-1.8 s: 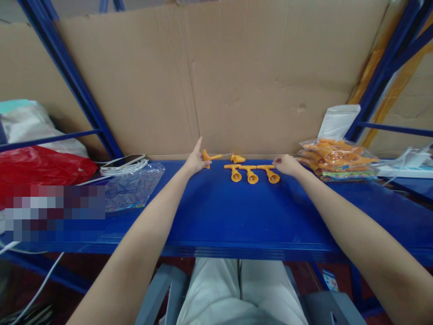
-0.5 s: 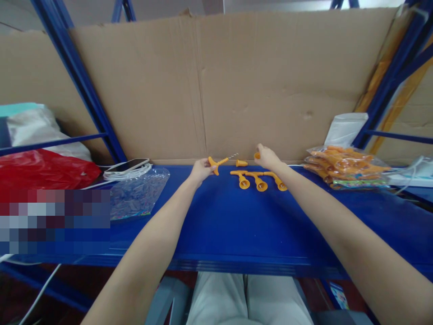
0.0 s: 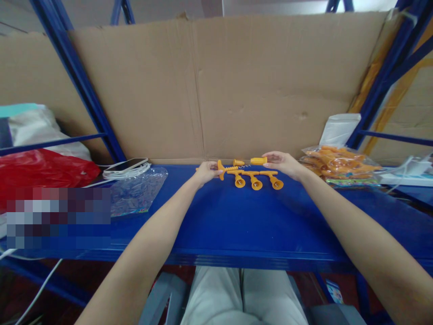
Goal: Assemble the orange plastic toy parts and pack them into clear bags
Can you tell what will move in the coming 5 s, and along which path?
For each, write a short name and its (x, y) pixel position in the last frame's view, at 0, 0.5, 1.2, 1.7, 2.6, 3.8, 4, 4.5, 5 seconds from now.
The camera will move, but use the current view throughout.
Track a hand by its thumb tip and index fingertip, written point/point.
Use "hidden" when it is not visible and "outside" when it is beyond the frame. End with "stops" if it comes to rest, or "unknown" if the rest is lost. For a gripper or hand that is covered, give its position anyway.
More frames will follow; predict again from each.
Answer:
orange T-handle with metal screw: (224, 170) (225, 170) (223, 169) (229, 170) (230, 169) (230, 169) (231, 168) (237, 168) (235, 168)
orange plastic sleeve: (258, 162) (256, 166) (260, 164) (253, 167) (254, 168) (252, 168) (253, 163) (258, 166) (257, 167)
left hand: (225, 172)/(224, 168) (224, 173)/(224, 168) (224, 172)/(224, 167) (229, 172)/(230, 168) (230, 171)/(232, 167) (229, 171)/(232, 166) (232, 170)/(233, 166) (238, 172)/(239, 165) (235, 171)/(237, 164)
right hand: (263, 166)/(262, 158) (263, 170)/(258, 162) (265, 168)/(261, 160) (257, 171)/(253, 162) (256, 160)/(258, 173) (254, 165)/(261, 173) (256, 157)/(259, 163) (266, 155)/(263, 166) (258, 153)/(258, 169)

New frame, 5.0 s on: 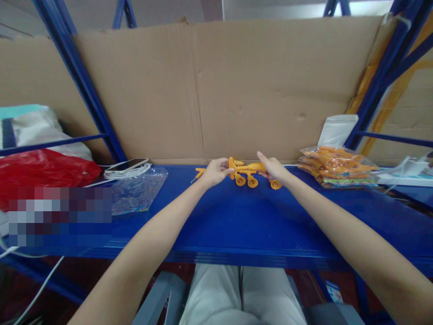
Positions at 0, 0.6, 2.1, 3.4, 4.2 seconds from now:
orange T-handle with metal screw: (234, 168) (229, 167) (229, 168) (220, 172) (223, 173)
orange plastic sleeve: (255, 167) (251, 164) (250, 168) (226, 181) (225, 183)
left hand: (234, 171)/(236, 164) (228, 170)/(229, 165) (229, 171)/(230, 166) (220, 169)/(219, 169) (226, 176)/(226, 174)
right hand: (256, 153)/(256, 169) (254, 172)/(252, 161) (252, 159)/(256, 175) (272, 166)/(272, 170) (269, 174)/(269, 176)

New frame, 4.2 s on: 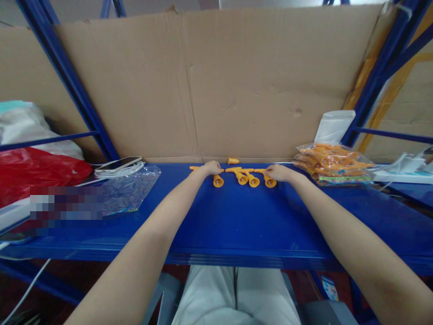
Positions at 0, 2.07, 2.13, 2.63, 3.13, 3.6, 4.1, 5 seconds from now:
orange T-handle with metal screw: (194, 168) (196, 171) (195, 171) (197, 166) (200, 172) (199, 170) (201, 169) (207, 168)
orange plastic sleeve: (233, 161) (233, 161) (233, 161) (233, 161) (230, 163) hidden hidden (256, 156)
left hand: (221, 174)/(221, 172) (198, 174)/(200, 172) (196, 176)/(198, 174) (204, 168)/(201, 169) (208, 171)/(205, 171) (208, 169)/(205, 170) (208, 168)/(206, 168) (213, 167)/(211, 167)
right hand: (265, 172)/(265, 175) (265, 172)/(265, 175) (265, 172)/(265, 175) (262, 166)/(261, 163) (230, 166)/(226, 159) (230, 168)/(230, 163) (231, 163)/(230, 161) (262, 157)/(256, 154)

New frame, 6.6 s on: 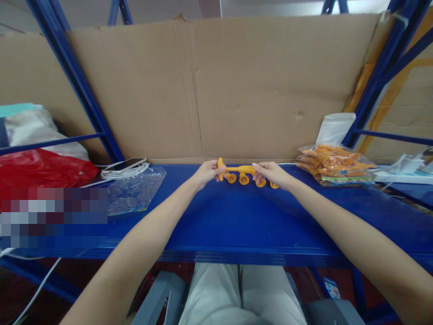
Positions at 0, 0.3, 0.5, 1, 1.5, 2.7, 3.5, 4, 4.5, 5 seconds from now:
orange T-handle with metal screw: (223, 169) (223, 168) (224, 169) (226, 169) (225, 167) (226, 168) (228, 168) (224, 169) (209, 166) (211, 171)
orange plastic sleeve: (248, 169) (247, 167) (247, 167) (250, 169) (249, 166) (250, 167) (251, 169) (246, 169) (222, 174) (219, 178)
left hand: (229, 168)/(226, 168) (228, 167)/(225, 167) (229, 167)/(226, 167) (231, 167)/(229, 167) (232, 164)/(229, 166) (232, 166)/(229, 167) (234, 168)/(230, 168) (229, 166)/(227, 168) (210, 159)/(208, 163) (213, 172)/(211, 168)
right hand: (250, 164)/(254, 175) (250, 167)/(251, 166) (250, 170)/(251, 165) (252, 158)/(258, 176) (251, 165)/(255, 173) (253, 158)/(255, 173) (254, 161)/(256, 174) (260, 156)/(255, 176) (262, 162)/(262, 169) (275, 165)/(273, 169)

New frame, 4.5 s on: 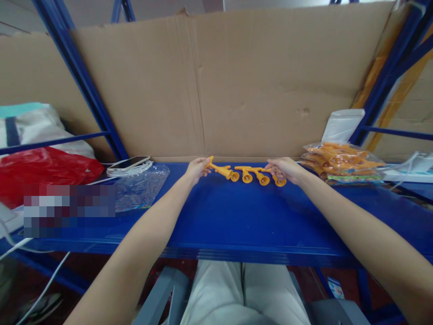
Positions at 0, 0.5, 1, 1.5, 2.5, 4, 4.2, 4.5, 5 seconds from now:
orange T-handle with metal screw: (227, 169) (227, 169) (233, 170) (233, 168) (233, 168) (256, 169) stops
orange plastic sleeve: (235, 176) (235, 176) (239, 177) (240, 176) (240, 176) (264, 175) (263, 174) hidden hidden
orange T-handle with metal screw: (212, 164) (214, 170) (223, 169) (221, 168) (221, 168) (243, 169) stops
orange plastic sleeve: (225, 172) (222, 176) (228, 177) (225, 175) (225, 176) (251, 175) stops
assembled orange corkscrew toy: (246, 174) (246, 174) (246, 174) (246, 174) (246, 174) (276, 174) (269, 168) stops
assembled orange corkscrew toy: (262, 177) (262, 177) (262, 177) (262, 177) (262, 177) (286, 179) (285, 178) stops
assembled orange corkscrew toy: (278, 179) (278, 179) (277, 179) (274, 179) (273, 179) (298, 183) (295, 174) (296, 179) (296, 179)
clear plastic bag with printed header: (139, 188) (139, 188) (139, 188) (139, 188) (181, 177) (215, 167) (210, 173) (207, 176) (201, 176)
left hand: (212, 157)/(211, 161) (216, 170)/(214, 166) (226, 171)/(227, 172) (224, 168)/(226, 168) (212, 169)/(210, 164) (246, 175)/(249, 167) (237, 177)/(240, 171) (227, 180)/(232, 177) (231, 180)/(224, 175)
right hand: (266, 160)/(266, 167) (279, 163)/(276, 167) (272, 171)/(271, 174) (268, 171)/(268, 174) (271, 169)/(271, 172) (275, 168)/(272, 171) (264, 171)/(255, 166) (256, 179)/(243, 174) (253, 178)/(253, 175)

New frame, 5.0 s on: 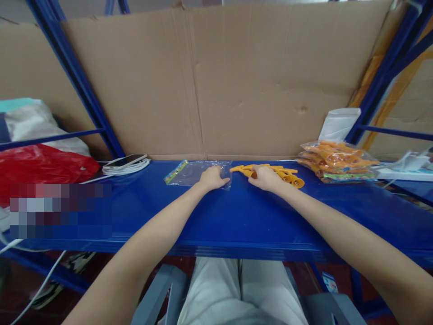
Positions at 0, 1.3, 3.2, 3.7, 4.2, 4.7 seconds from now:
orange T-handle with metal screw: (238, 169) (232, 173) (204, 168) stops
orange plastic sleeve: (249, 173) (248, 171) (218, 168) stops
clear plastic bag with printed header: (199, 174) (205, 176) (212, 177) (213, 178) (218, 178) (219, 178)
left hand: (229, 178)/(222, 174) (228, 176)/(227, 178) (233, 175)/(234, 176) (228, 169)/(230, 171) (209, 179)/(208, 169) (210, 179)/(209, 173)
right hand: (250, 176)/(251, 174) (252, 173)/(248, 167) (226, 181)/(221, 178) unknown

